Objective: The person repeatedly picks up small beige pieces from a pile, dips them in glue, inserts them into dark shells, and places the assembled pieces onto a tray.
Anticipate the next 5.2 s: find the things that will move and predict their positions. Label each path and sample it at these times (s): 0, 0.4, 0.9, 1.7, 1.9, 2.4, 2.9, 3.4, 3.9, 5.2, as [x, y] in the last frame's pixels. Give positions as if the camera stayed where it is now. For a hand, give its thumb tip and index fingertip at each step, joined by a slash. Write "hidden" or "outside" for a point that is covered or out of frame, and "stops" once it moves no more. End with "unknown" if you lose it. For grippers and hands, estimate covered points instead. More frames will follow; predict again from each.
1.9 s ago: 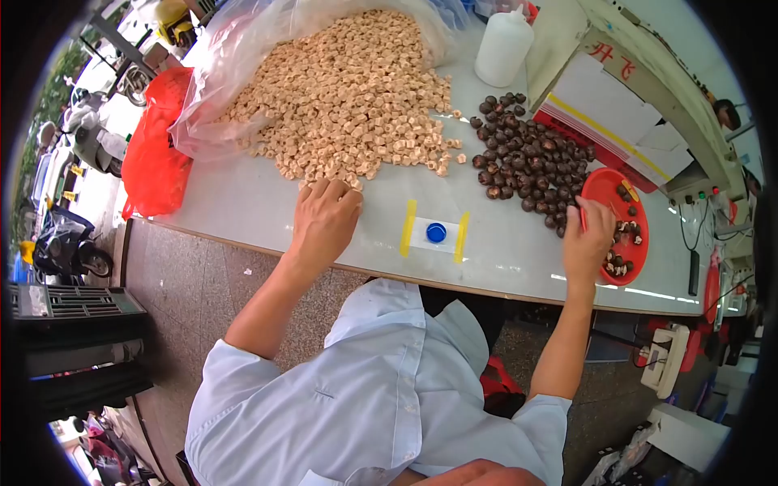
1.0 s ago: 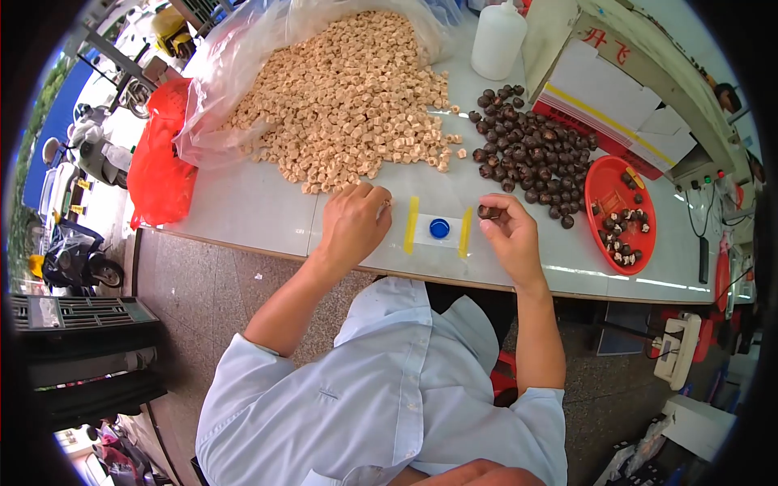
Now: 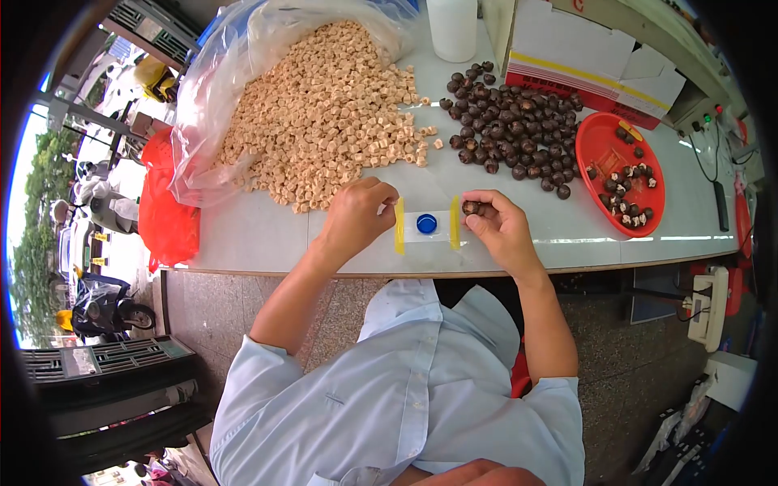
dark round shell: [470, 208] [471, 207] [472, 206] [456, 225] [457, 225] [466, 230] [482, 225] [506, 222] [573, 204] hidden
small beige piece: hidden hidden hidden [448, 218] [452, 220] [460, 230] [476, 227] [504, 221] [566, 203] hidden
left hand: [389, 206]/[391, 198] [416, 228]/[424, 217] [416, 228]/[423, 219] [440, 222]/[445, 209] [443, 224]/[448, 212] [454, 233]/[458, 222] [394, 195]/[391, 176] [386, 198]/[381, 184] [348, 196]/[342, 185] [378, 211]/[373, 200]
right hand: [466, 220]/[463, 198] [466, 219]/[464, 196] [470, 217]/[466, 196] [455, 235]/[456, 208] [455, 234]/[457, 207] [460, 238]/[460, 208] [474, 228]/[472, 215] [512, 230]/[491, 211] [557, 206]/[565, 195] [479, 197]/[481, 178]

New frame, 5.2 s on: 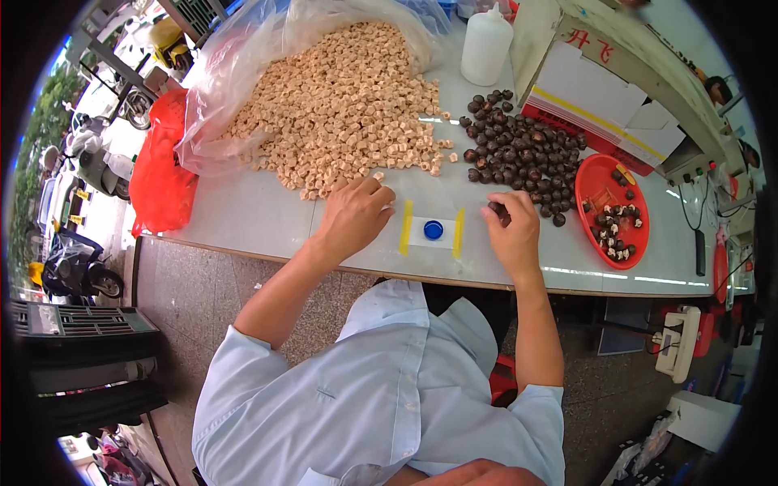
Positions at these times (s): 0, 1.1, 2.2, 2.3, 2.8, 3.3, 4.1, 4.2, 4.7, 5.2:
dark round shell: [496, 208] [474, 228] [479, 225] [480, 225] [467, 235] [467, 238] [616, 236] [614, 236] hidden hidden
small beige piece: hidden hidden hidden hidden [448, 226] [464, 236] [614, 229] [613, 229] hidden hidden
dark round shell: hidden hidden hidden hidden hidden [522, 196] [522, 196] [522, 196] [515, 201] [486, 222]
left hand: [389, 210]/[387, 199] [400, 213]/[406, 204] [426, 232]/[433, 226] [426, 231]/[433, 226] [438, 231]/[446, 221] [456, 239]/[461, 231] [391, 195]/[388, 185] [392, 195]/[393, 186] [395, 196]/[402, 189] [389, 193]/[394, 189]
right hand: [486, 212]/[491, 195] [469, 239]/[471, 218] [473, 236]/[475, 215] [473, 236]/[476, 215] [463, 246]/[469, 226] [462, 246]/[469, 219] [613, 234]/[622, 226] [616, 232]/[627, 225] [507, 205]/[519, 197] [486, 234]/[488, 212]

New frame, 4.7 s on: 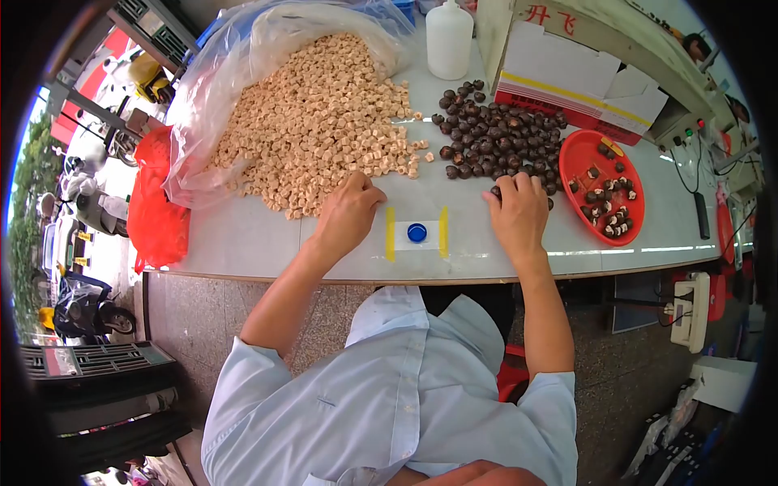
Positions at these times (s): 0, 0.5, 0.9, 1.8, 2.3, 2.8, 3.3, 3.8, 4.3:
dark round shell: [497, 192] [469, 217] [457, 229] [461, 226] [464, 226] [445, 231] [454, 231] [513, 225] [606, 204]
small beige piece: hidden hidden hidden hidden hidden [435, 225] [450, 229] [507, 222] hidden
left hand: [375, 204]/[380, 197] [368, 202]/[373, 197] [366, 204]/[371, 197] [408, 235]/[415, 228] [405, 233]/[412, 229] [426, 230]/[434, 218] [441, 234]/[444, 219] [378, 198]/[376, 184] [361, 194]/[355, 187]
right hand: [489, 197]/[500, 188] [470, 230]/[469, 207] [459, 241]/[457, 221] [460, 237]/[460, 218] [462, 238]/[461, 216] [443, 243]/[446, 220] [447, 243]/[449, 218] [506, 226]/[507, 215] [595, 204]/[606, 196]

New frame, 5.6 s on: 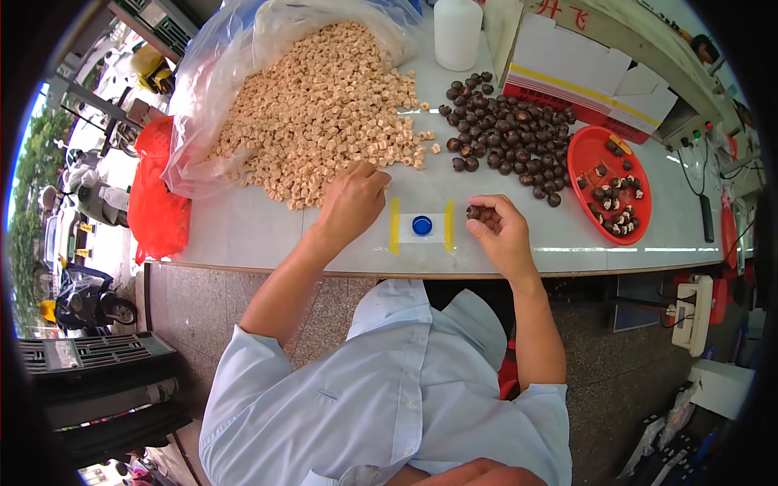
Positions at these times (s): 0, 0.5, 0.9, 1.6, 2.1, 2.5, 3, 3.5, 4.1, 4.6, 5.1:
dark round shell: [474, 211] [475, 212] [476, 212] [480, 210] [456, 223] [455, 225] [476, 223] [504, 227] [603, 197] hidden hidden
small beige piece: hidden hidden hidden hidden [441, 215] [451, 221] [473, 223] [503, 226] hidden hidden hidden
left hand: [380, 188]/[385, 180] [383, 190]/[388, 184] [410, 228]/[418, 218] [413, 226]/[420, 220] [433, 221]/[440, 208] [443, 224]/[449, 216] [432, 205]/[433, 187] [401, 189]/[399, 174] [318, 176]/[316, 167] [348, 171]/[343, 162] [382, 205]/[378, 200]
right hand: [469, 223]/[470, 202] [470, 224]/[471, 203] [470, 223]/[471, 202] [473, 223]/[476, 200] [452, 235]/[459, 214] [448, 236]/[457, 208] [463, 229]/[465, 209] [508, 234]/[493, 216] [594, 199]/[603, 192] [539, 180]/[545, 166] [458, 175]/[455, 158]

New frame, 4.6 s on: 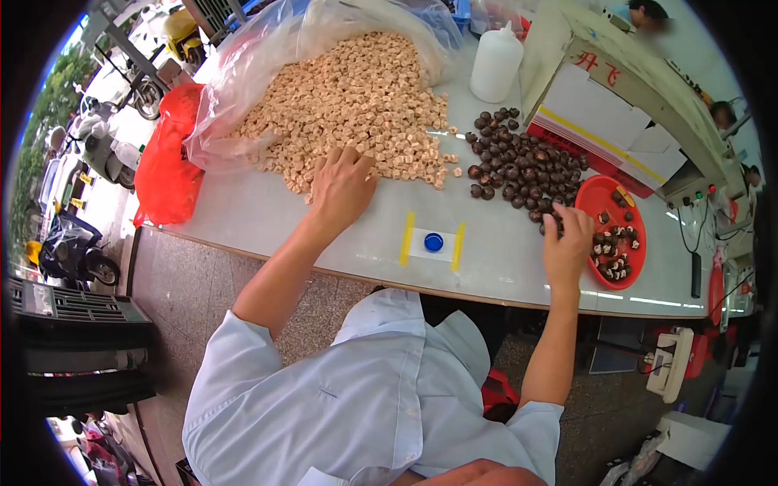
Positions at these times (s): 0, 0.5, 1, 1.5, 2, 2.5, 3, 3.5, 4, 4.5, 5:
dark round shell: [477, 191] [477, 193] [478, 240] [470, 247] [468, 248] [472, 245] [473, 244] [474, 246] [466, 248] [469, 252] [491, 243]
small beige piece: hidden hidden hidden [402, 218] hidden hidden hidden hidden [464, 241] [466, 250] [490, 244]
left hand: [373, 178]/[370, 168] [400, 216]/[396, 210] [408, 222]/[405, 212] [399, 221]/[397, 211] [405, 217]/[411, 211] [407, 221]/[413, 215] [427, 244]/[436, 237] [425, 242]/[433, 237] [453, 243]/[462, 233] [461, 252]/[465, 244] [451, 219]/[455, 202]
right hand: [548, 218]/[556, 206] [476, 201]/[476, 184] [477, 249]/[479, 228] [466, 258]/[471, 237] [466, 257]/[470, 240] [469, 255]/[473, 237] [470, 254]/[475, 236] [470, 257]/[476, 235] [463, 259]/[470, 239] [461, 260]/[471, 239] [483, 252]/[489, 230]

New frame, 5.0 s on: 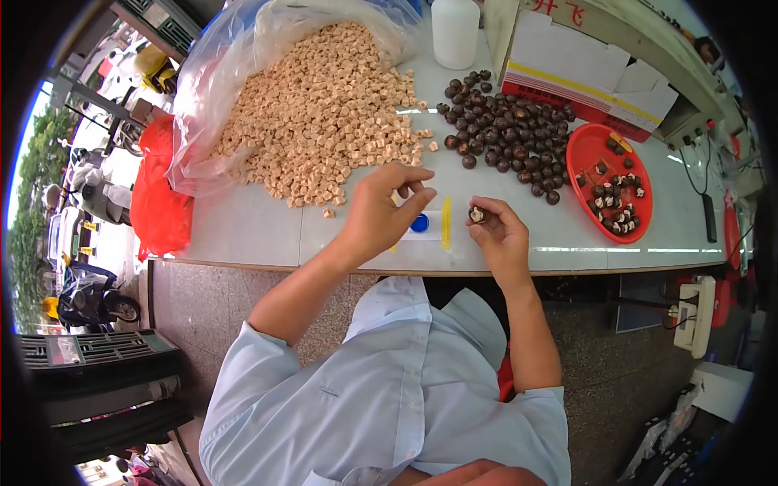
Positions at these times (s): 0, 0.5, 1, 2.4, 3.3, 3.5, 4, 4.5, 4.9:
dark round shell: [478, 214] [483, 223] [487, 244] [435, 294] [538, 253] [537, 258] [537, 256] [538, 253] [461, 292]
small beige piece: [477, 215] [479, 224] [489, 244] [437, 295] [535, 253] [535, 257] [535, 257] [535, 253] [467, 290]
left hand: [426, 196]/[428, 178] [382, 193]/[378, 177] [447, 254]/[451, 246] [424, 292]/[447, 297] [314, 233]/[312, 223] [316, 229]/[314, 222] [316, 234]/[309, 227] [312, 234]/[306, 230] [430, 292]/[452, 292]
right hand: [469, 224]/[472, 200] [478, 225]/[475, 215] [505, 260]/[476, 235] [427, 317]/[420, 285] [534, 265]/[541, 255] [535, 266]/[541, 257] [535, 265]/[538, 254] [534, 263]/[536, 248] [466, 303]/[461, 278]

